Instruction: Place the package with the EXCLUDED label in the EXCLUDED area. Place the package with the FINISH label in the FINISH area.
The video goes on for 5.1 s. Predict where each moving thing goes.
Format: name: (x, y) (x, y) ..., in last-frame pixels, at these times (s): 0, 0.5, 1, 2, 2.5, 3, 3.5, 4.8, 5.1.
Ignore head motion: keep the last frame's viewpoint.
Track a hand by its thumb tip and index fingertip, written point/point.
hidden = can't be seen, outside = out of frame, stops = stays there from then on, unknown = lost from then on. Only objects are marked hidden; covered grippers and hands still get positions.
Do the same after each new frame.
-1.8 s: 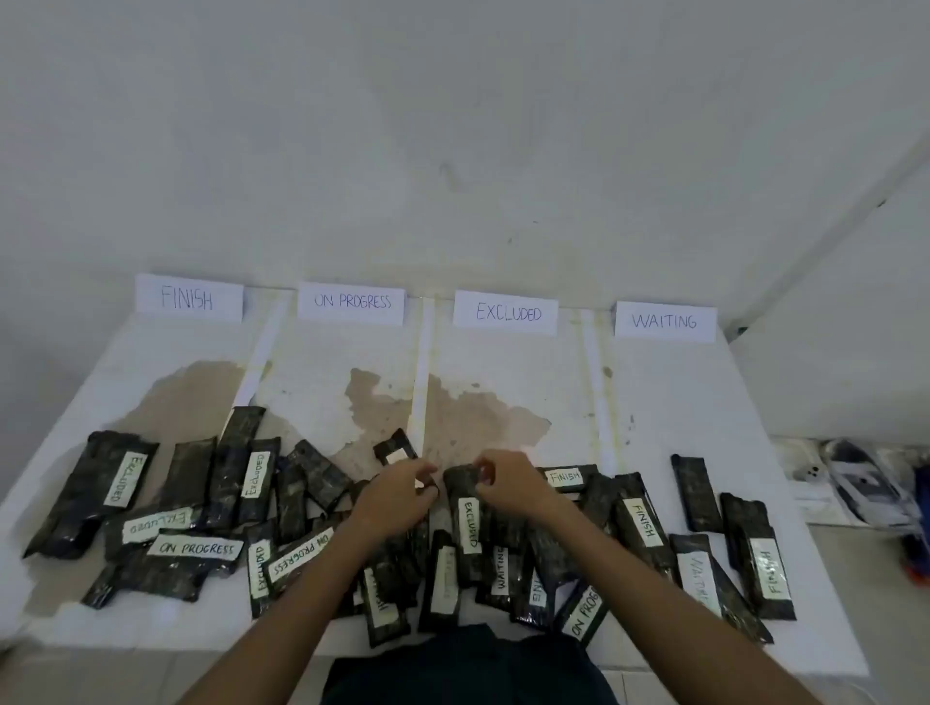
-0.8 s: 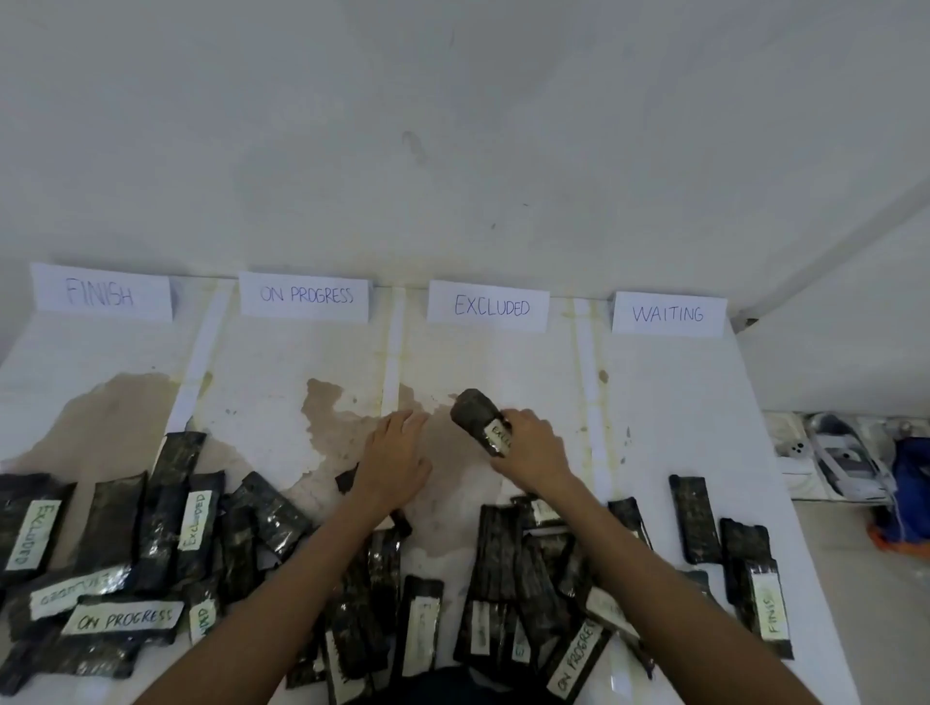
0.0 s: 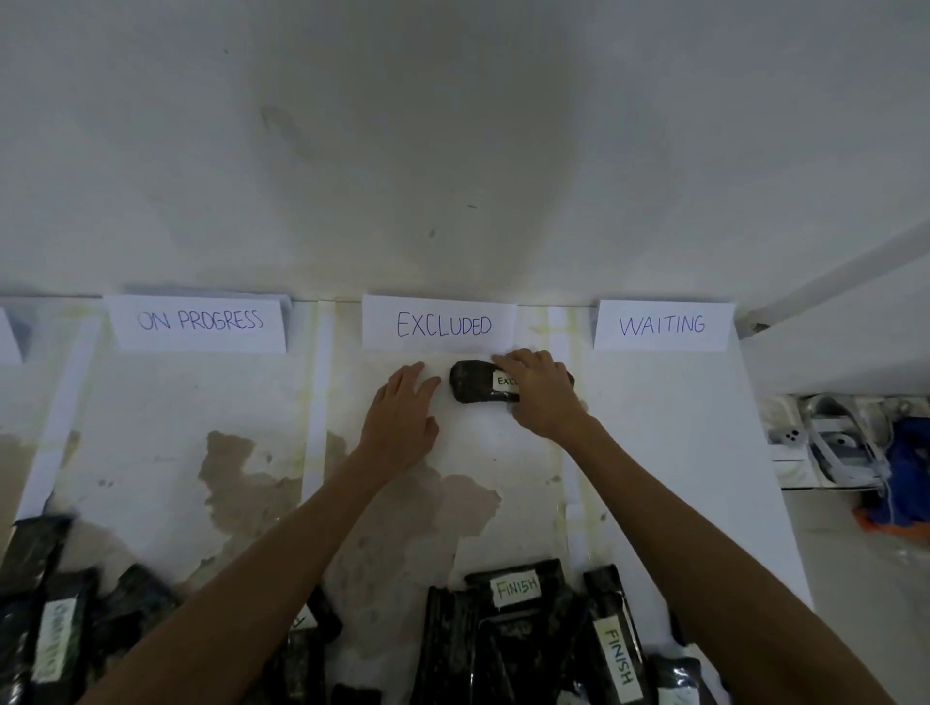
slim black package labeled FINISH: (514, 587) (508, 591) (479, 567) outside outside outside stops
large black package labeled WAITING: outside outside outside outside outside outside outside (270, 570) (473, 558)
left hand: (427, 421)/(431, 379) (397, 555)/(403, 511) (345, 592)/(348, 535) outside outside outside outside (116, 619)/(127, 535) (344, 573)/(349, 500)
right hand: (515, 402)/(497, 355) (515, 579)/(485, 529) (488, 599)/(478, 543) outside outside outside outside (269, 641)/(280, 559) (495, 621)/(485, 542)

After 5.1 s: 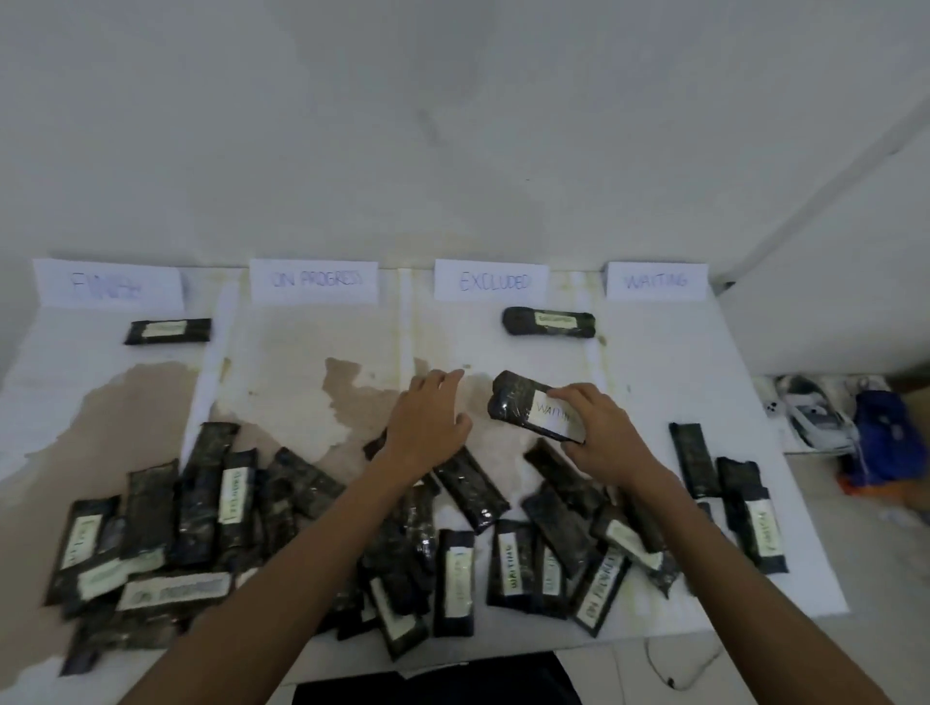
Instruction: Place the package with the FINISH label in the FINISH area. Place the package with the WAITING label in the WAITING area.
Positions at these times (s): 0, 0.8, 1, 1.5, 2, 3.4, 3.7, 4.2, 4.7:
large black package labeled WAITING: (543, 410) (693, 345) (691, 332) (698, 323) stops
small black package labeled WAITING: (693, 459) (693, 459) (693, 459) (693, 459) (689, 451) (643, 347) (634, 328) (627, 327) (624, 327)
left hand: (461, 411)/(458, 368) (636, 384)/(640, 347) (642, 372)/(642, 333) (637, 380)/(637, 355) (630, 444)/(624, 417) (632, 367)/(629, 338) (626, 341)/(619, 317) (626, 339)/(614, 312) (624, 368)/(620, 335)
right hand: (564, 445)/(552, 396) (721, 368)/(703, 336) (720, 352)/(701, 323) (717, 353)/(705, 320) (686, 445)/(696, 427) (705, 383)/(706, 374) (685, 414)/(688, 398) (680, 412)/(688, 397) (673, 420)/(673, 407)

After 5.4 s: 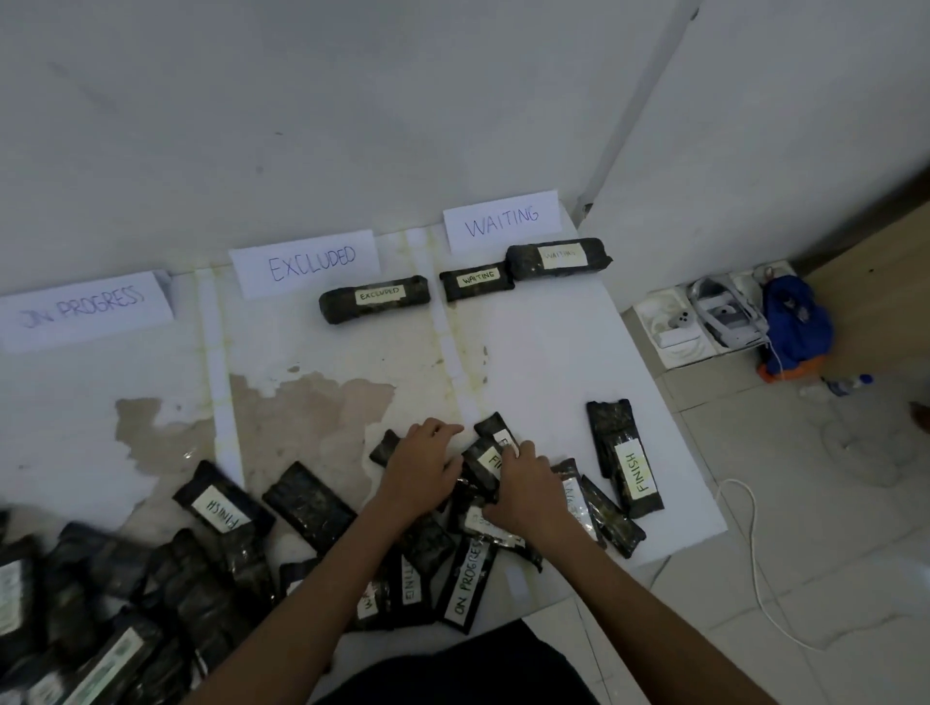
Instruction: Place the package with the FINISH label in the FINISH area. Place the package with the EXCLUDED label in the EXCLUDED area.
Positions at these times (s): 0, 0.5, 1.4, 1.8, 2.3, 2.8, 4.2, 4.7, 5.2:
wide black package labeled FINISH: (494, 468) (348, 452) outside outside outside outside stops
flat black package labeled EXCLUDED: hidden hidden outside outside outside outside (98, 492) (265, 341) (282, 320)
left hand: (458, 452)/(459, 424) (277, 468)/(278, 427) outside outside outside outside (105, 523)/(99, 464) (271, 361)/(257, 324) (293, 343)/(267, 290)
right hand: (482, 502)/(506, 453) (351, 497)/(345, 440) outside outside outside outside (123, 515)/(129, 459) (326, 415)/(348, 375) (336, 413)/(351, 376)

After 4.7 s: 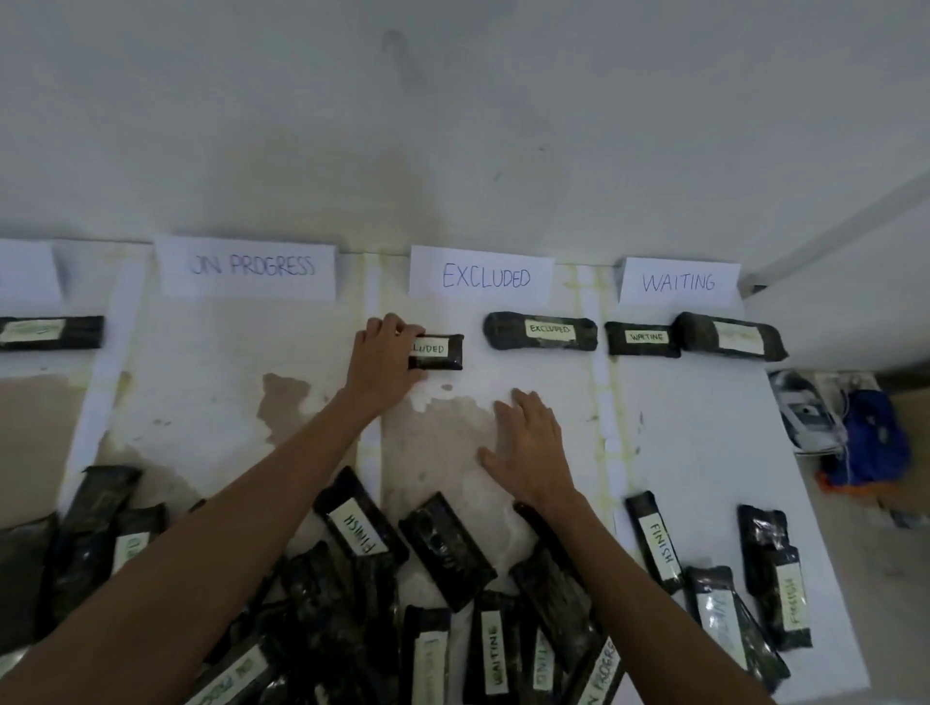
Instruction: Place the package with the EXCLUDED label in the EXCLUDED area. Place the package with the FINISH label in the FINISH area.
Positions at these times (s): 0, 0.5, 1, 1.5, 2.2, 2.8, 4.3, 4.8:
flat black package labeled EXCLUDED: (423, 350) (441, 331) stops
black package labeled FINISH: (357, 525) (357, 525) (368, 525) (333, 483) (258, 483) (75, 474) (15, 378) (15, 378)
small black package labeled ON PROGRESS: (99, 503) (99, 503) (99, 503) (99, 503) (99, 503) hidden outside outside
left hand: (425, 373)/(417, 329) (448, 359)/(434, 295) (340, 508)/(385, 464) (323, 514)/(308, 464) (250, 456)/(219, 441) (27, 521)/(61, 451) outside outside
right hand: (478, 450)/(497, 407) (484, 449)/(498, 409) (468, 508)/(466, 466) (457, 523)/(451, 481) (297, 514)/(306, 470) (94, 459)/(91, 446) outside outside

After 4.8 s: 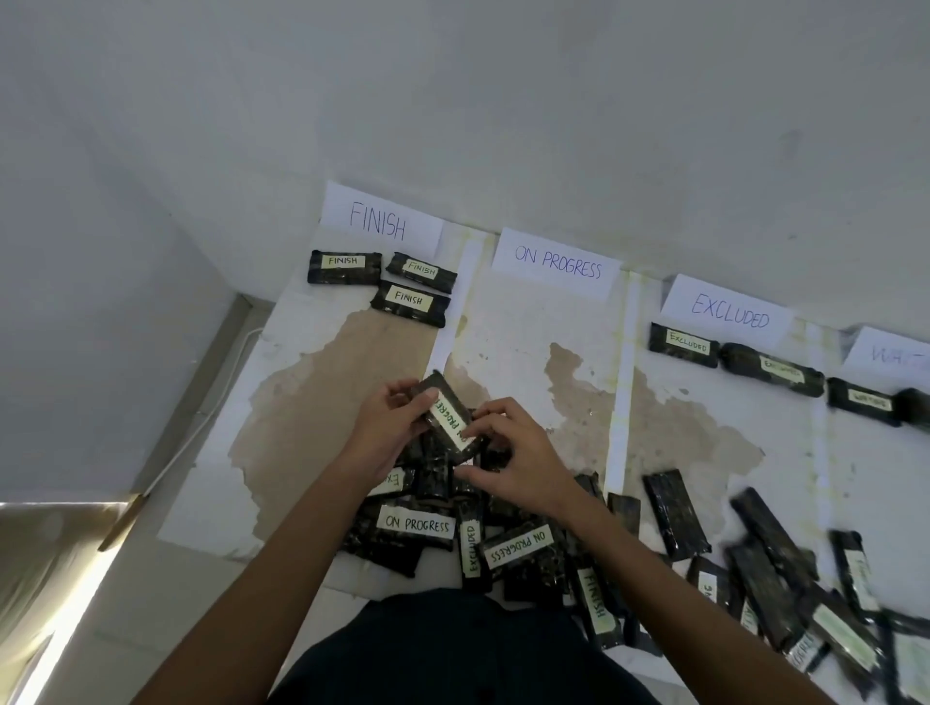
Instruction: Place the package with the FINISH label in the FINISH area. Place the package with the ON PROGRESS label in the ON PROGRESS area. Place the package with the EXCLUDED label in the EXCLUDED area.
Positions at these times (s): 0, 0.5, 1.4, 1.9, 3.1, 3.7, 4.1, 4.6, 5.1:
small black package labeled ON PROGRESS: (448, 417) (491, 436) (494, 295) stops
flat black package labeled EXCLUDED: (464, 448) (464, 448) (464, 448) (464, 448) (472, 448) (573, 416) (677, 399) (685, 376) (679, 374)
left hand: (433, 394)/(423, 385) (504, 459)/(503, 411) (481, 301)/(504, 282) (494, 322)/(505, 298) (491, 485)/(462, 424) (565, 444)/(572, 393) (660, 404)/(679, 380) (669, 383)/(683, 360) (666, 454)/(669, 430)
right hand: (459, 466)/(465, 438) (504, 456)/(507, 456) (553, 400)/(553, 375) (554, 399)/(553, 378) (537, 481)/(537, 454) (648, 471)/(642, 445) (712, 472)/(710, 449) (719, 469)/(712, 449) (668, 509)/(683, 478)

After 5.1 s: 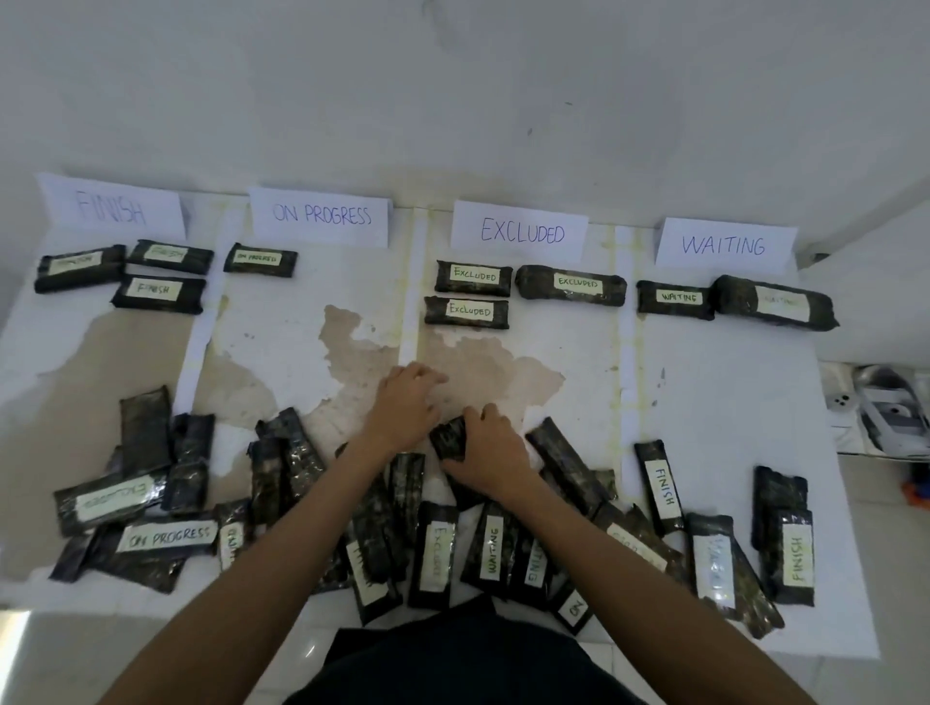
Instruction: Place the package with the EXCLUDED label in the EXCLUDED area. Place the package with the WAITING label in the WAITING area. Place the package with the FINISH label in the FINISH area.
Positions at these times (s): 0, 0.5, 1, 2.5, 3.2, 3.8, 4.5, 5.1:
wide flat black package labeled WAITING: (461, 459) (462, 446) (440, 437) (681, 346) (679, 346) (679, 346) (679, 346) hidden
narrow black package labeled FINISH: (660, 487) (660, 487) (660, 487) (660, 487) (656, 477) (511, 418) (161, 335) (58, 306)
left hand: (436, 402)/(445, 375) (425, 463)/(427, 432) (441, 478)/(424, 434) (672, 370)/(672, 323) (602, 421)/(604, 388) (458, 403)/(464, 375) (114, 372)/(114, 339) (45, 354)/(26, 323)
right hand: (445, 459)/(467, 422) (466, 438)/(469, 428) (441, 446)/(448, 438) (686, 465)/(685, 452) (643, 492)/(663, 456) (508, 444)/(514, 403) (168, 355)/(166, 322) (68, 319)/(64, 297)

